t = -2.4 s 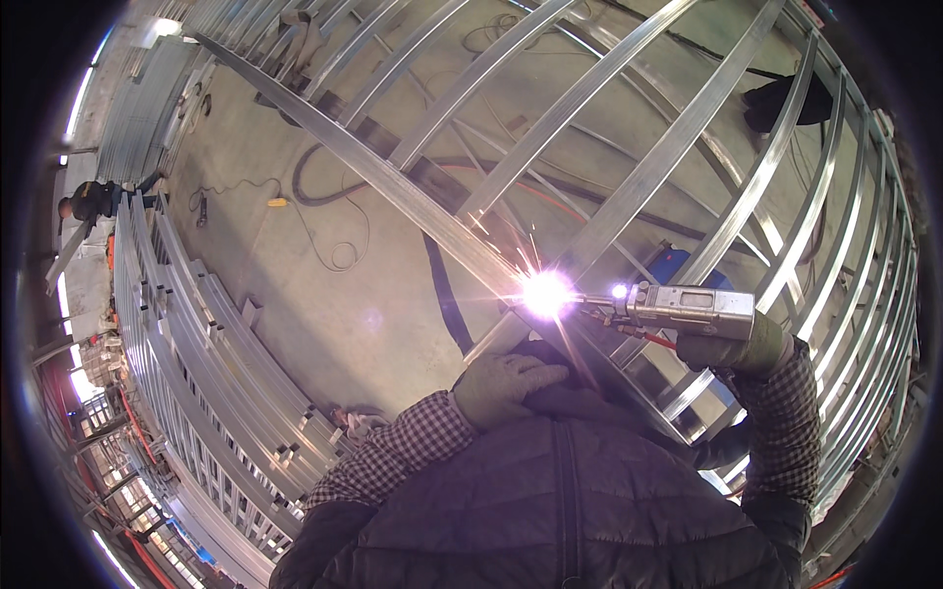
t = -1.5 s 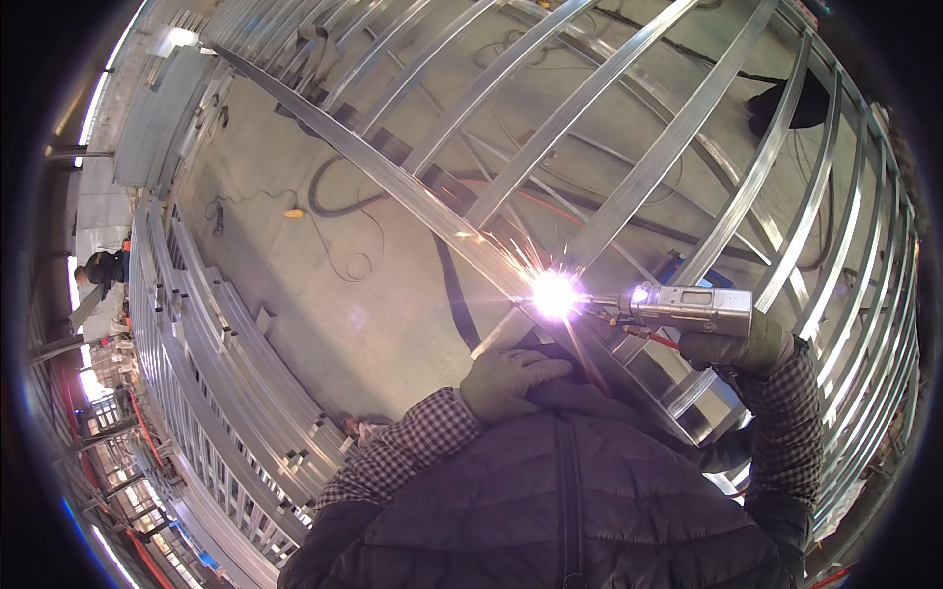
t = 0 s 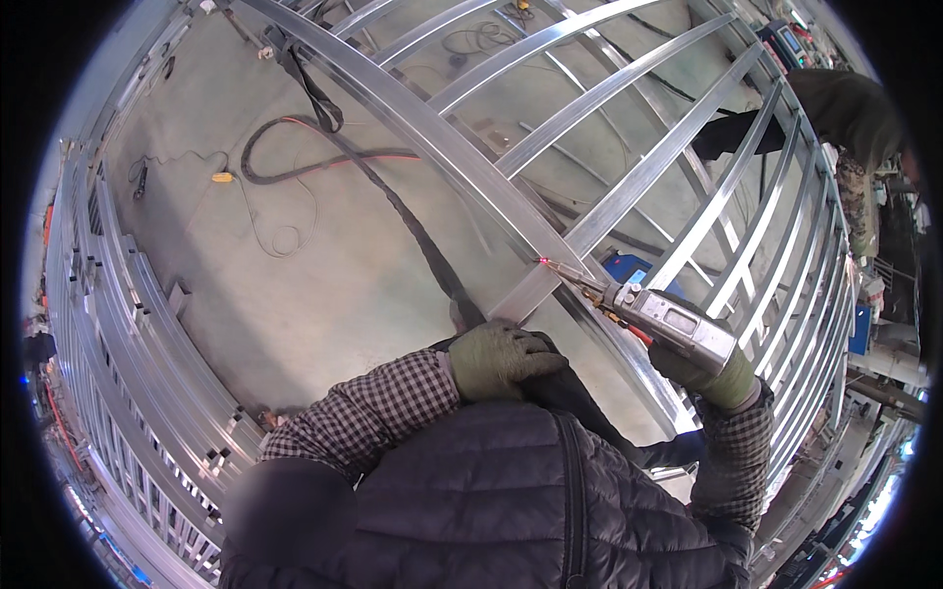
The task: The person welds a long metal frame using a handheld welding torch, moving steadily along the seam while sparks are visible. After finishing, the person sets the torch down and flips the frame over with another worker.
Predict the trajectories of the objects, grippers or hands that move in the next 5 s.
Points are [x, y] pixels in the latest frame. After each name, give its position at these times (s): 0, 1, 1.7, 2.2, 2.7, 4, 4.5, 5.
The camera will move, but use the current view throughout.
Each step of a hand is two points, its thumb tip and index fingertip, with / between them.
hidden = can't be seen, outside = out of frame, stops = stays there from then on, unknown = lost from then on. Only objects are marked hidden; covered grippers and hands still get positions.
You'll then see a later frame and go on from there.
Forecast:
silver handheld welding torch: [663, 318] [670, 319] [670, 321] [671, 324] [673, 328] [678, 327] [716, 333] [713, 338]
black sleeved welding hose: [442, 274] [445, 271] [445, 267] [446, 269] [449, 270] [453, 279] [472, 279] [541, 319]
left hand: [524, 396]/[561, 362] [546, 379]/[570, 351] [544, 377]/[571, 345] [538, 377]/[571, 345] [540, 376]/[572, 345] [545, 383]/[577, 348] [567, 403]/[600, 367] [600, 421]/[635, 386]
right hand: [659, 357]/[655, 310] [660, 352]/[658, 304] [662, 361]/[657, 315] [661, 363]/[658, 326] [661, 367]/[660, 331] [671, 366]/[666, 333] [708, 368]/[702, 347] [715, 368]/[709, 362]

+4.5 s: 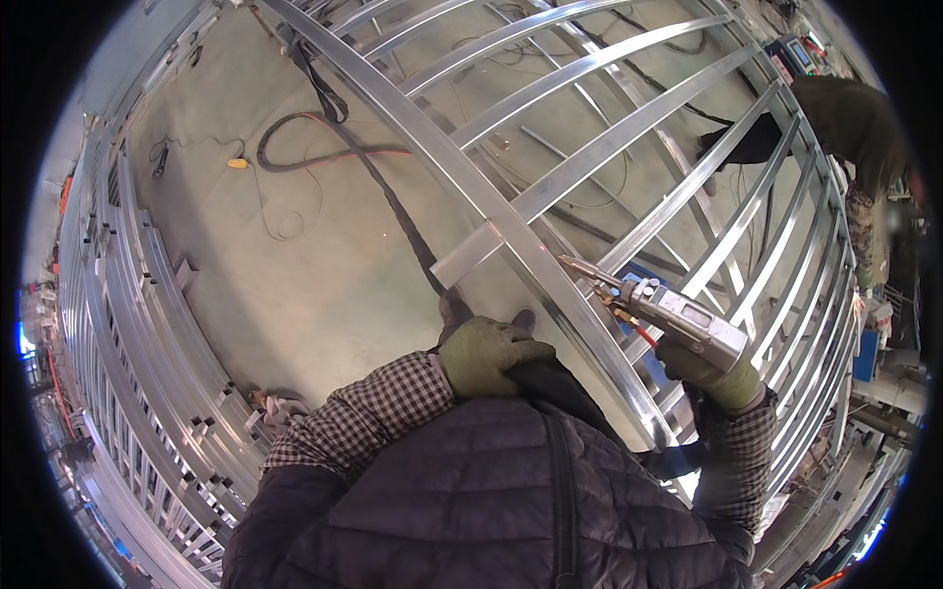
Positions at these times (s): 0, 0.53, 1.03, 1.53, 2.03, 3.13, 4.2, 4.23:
silver handheld welding torch: [678, 315] [679, 324] [666, 324] [665, 326] [665, 326] [672, 331] stops
black sleeved welding hose: [420, 249] [487, 293] [506, 319] stops
left hand: [511, 386]/[550, 350] [551, 412]/[591, 377] [543, 410]/[588, 375] [550, 409]/[589, 377] [552, 405]/[593, 376] [540, 407]/[584, 375] stops
right hand: [666, 354]/[663, 331] [680, 359]/[675, 353] [671, 361]/[653, 335] [667, 364]/[652, 330] [668, 367]/[653, 329] [675, 370]/[658, 333] stops

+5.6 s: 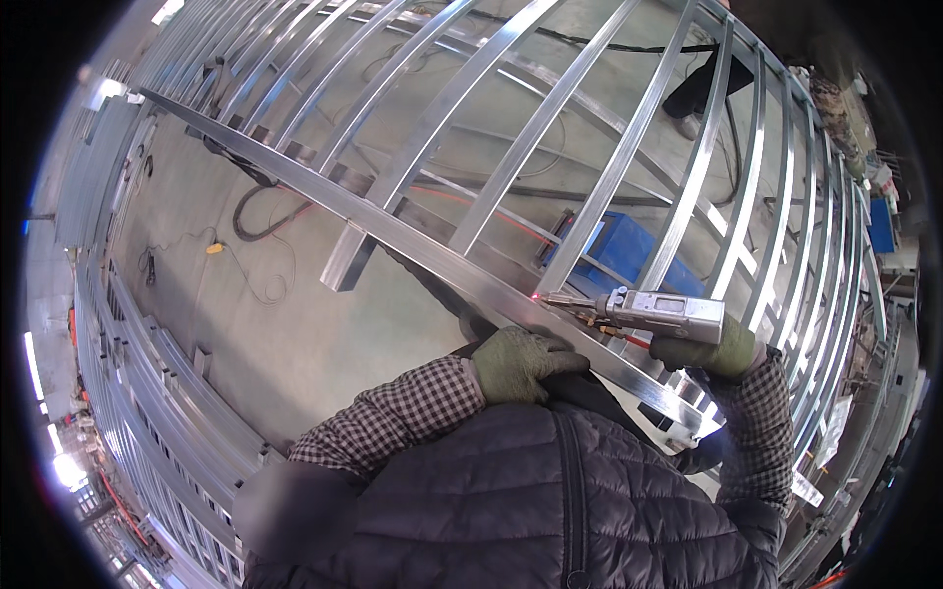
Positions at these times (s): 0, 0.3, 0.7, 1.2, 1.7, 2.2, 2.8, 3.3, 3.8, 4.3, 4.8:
silver handheld welding torch: [657, 312] [652, 296] [649, 294] [648, 295] [650, 296] [653, 297] [658, 299] [661, 296] [660, 295] [688, 310] [722, 351]
black sleeved welding hose: [442, 292] [478, 317] [477, 320] [478, 322] [480, 321] [479, 322] [480, 322] [490, 331] [470, 332] [457, 329] [522, 344]
left hand: [538, 396]/[583, 363] [553, 398]/[591, 358] [549, 397]/[589, 357] [553, 397]/[590, 356] [561, 397]/[596, 356] [563, 399]/[592, 364] [563, 397]/[595, 366] [556, 397]/[592, 358] [546, 418]/[582, 374] [547, 431]/[585, 392] [613, 434]/[650, 404]
right hand: [662, 354]/[644, 317] [663, 335]/[640, 305] [662, 331]/[635, 303] [659, 332]/[635, 305] [660, 334]/[634, 303] [665, 341]/[636, 304] [669, 337]/[638, 309] [669, 335]/[640, 303] [671, 329]/[647, 309] [690, 349]/[679, 321] [722, 389]/[707, 350]

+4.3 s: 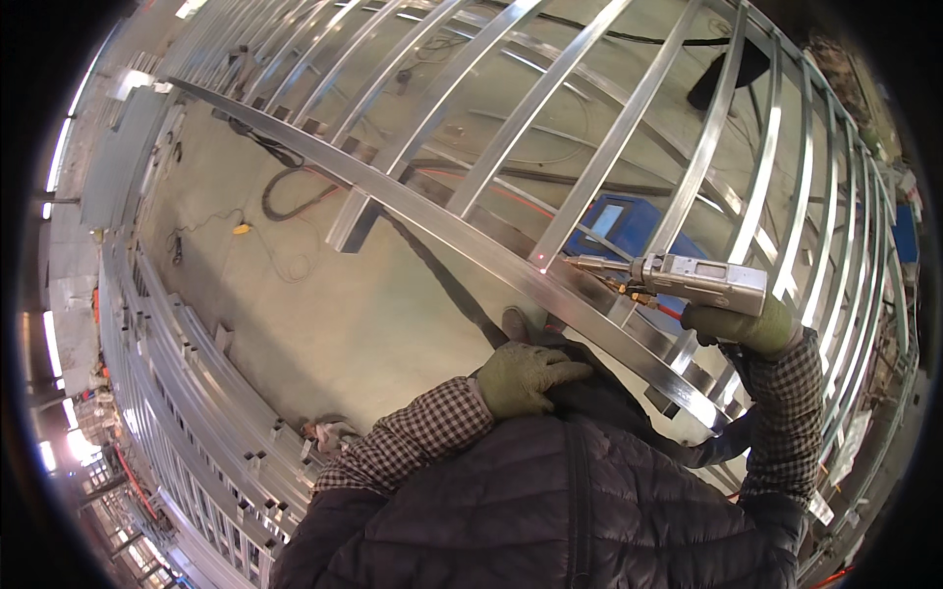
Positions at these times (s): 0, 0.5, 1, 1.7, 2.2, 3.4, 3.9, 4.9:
silver handheld welding torch: [693, 280] [731, 328] [718, 314] [717, 316] [715, 317] [722, 321] [724, 322] [751, 330]
black sleeved welding hose: [457, 294] [523, 314] [550, 336] [559, 343] [564, 348] stops
left hand: [544, 407]/[585, 367] [614, 417]/[655, 386] [630, 418]/[662, 383] [624, 424]/[657, 386] [626, 418]/[658, 384] [624, 419]/[658, 382] [620, 416]/[654, 384] [637, 434]/[675, 399]
right hand: [695, 321]/[684, 293] [731, 369]/[715, 328] [727, 350]/[707, 324] [728, 351]/[705, 323] [726, 355]/[702, 324] [735, 357]/[707, 324] [734, 359]/[708, 325] [756, 362]/[740, 335]

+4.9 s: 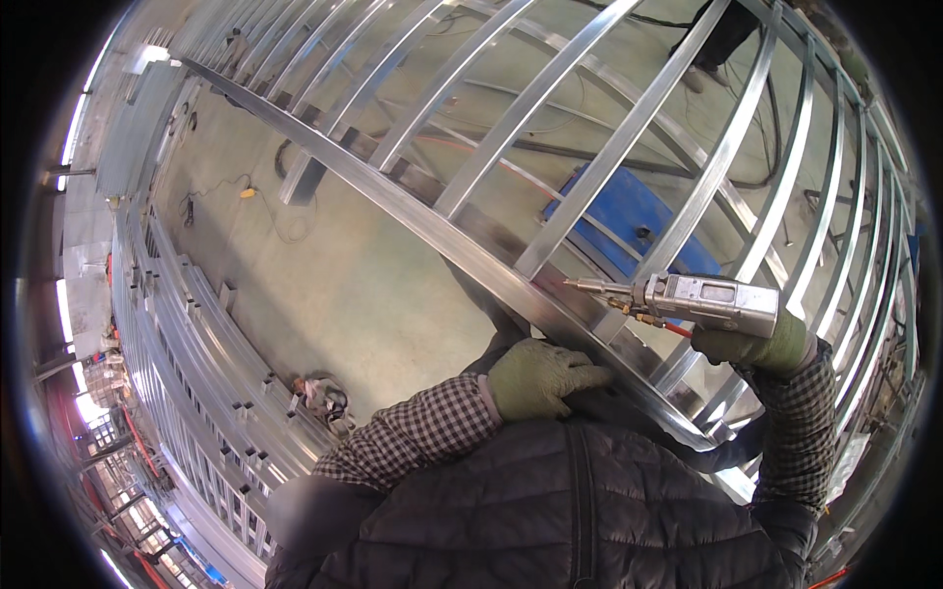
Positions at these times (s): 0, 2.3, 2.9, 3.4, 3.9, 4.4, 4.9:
silver handheld welding torch: [701, 300] [715, 356] [722, 360] [721, 362] [725, 367] [755, 353] [788, 313]
black sleeved welding hose: [486, 303] [526, 351] [531, 354] [535, 356] [536, 358] [501, 314] [368, 328]
left hand: [562, 407]/[607, 373] [618, 421]/[624, 410] [623, 424]/[637, 405] [623, 425]/[639, 403] [614, 421]/[638, 395] [587, 422]/[626, 386] [478, 390]/[466, 356]
right hand: [705, 341]/[689, 305] [711, 395]/[695, 357] [713, 396]/[698, 365] [711, 405]/[693, 362] [719, 400]/[701, 373] [754, 391]/[745, 357] [793, 370]/[774, 347]

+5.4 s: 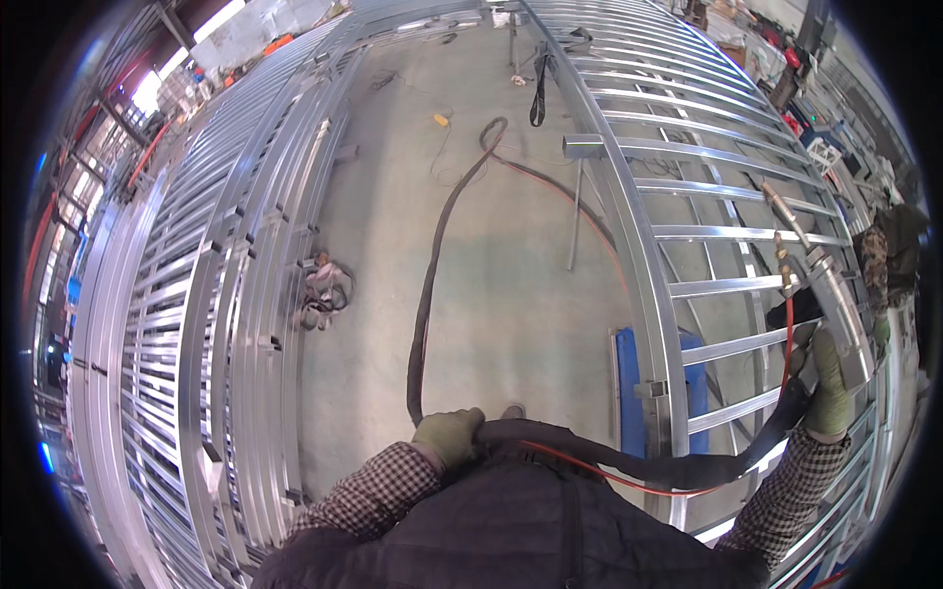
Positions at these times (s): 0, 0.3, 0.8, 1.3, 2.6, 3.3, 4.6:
silver handheld welding torch: [834, 306] [840, 368] [766, 466] [744, 476] [740, 472] [741, 473] [737, 483]
black sleeved welding hose: [420, 331] [470, 353] [536, 356] [591, 336] [600, 328] stops
left hand: [480, 447]/[471, 428] [552, 472]/[546, 444] [601, 492]/[619, 475] [631, 499]/[648, 491] [640, 485]/[655, 484] [640, 485]/[657, 486] [640, 485]/[647, 483]
right hand: [823, 334]/[816, 324] [828, 406]/[826, 382] [753, 487]/[751, 474] [735, 500]/[736, 473] [730, 500]/[736, 468] [733, 498]/[736, 466] [732, 506]/[730, 478]

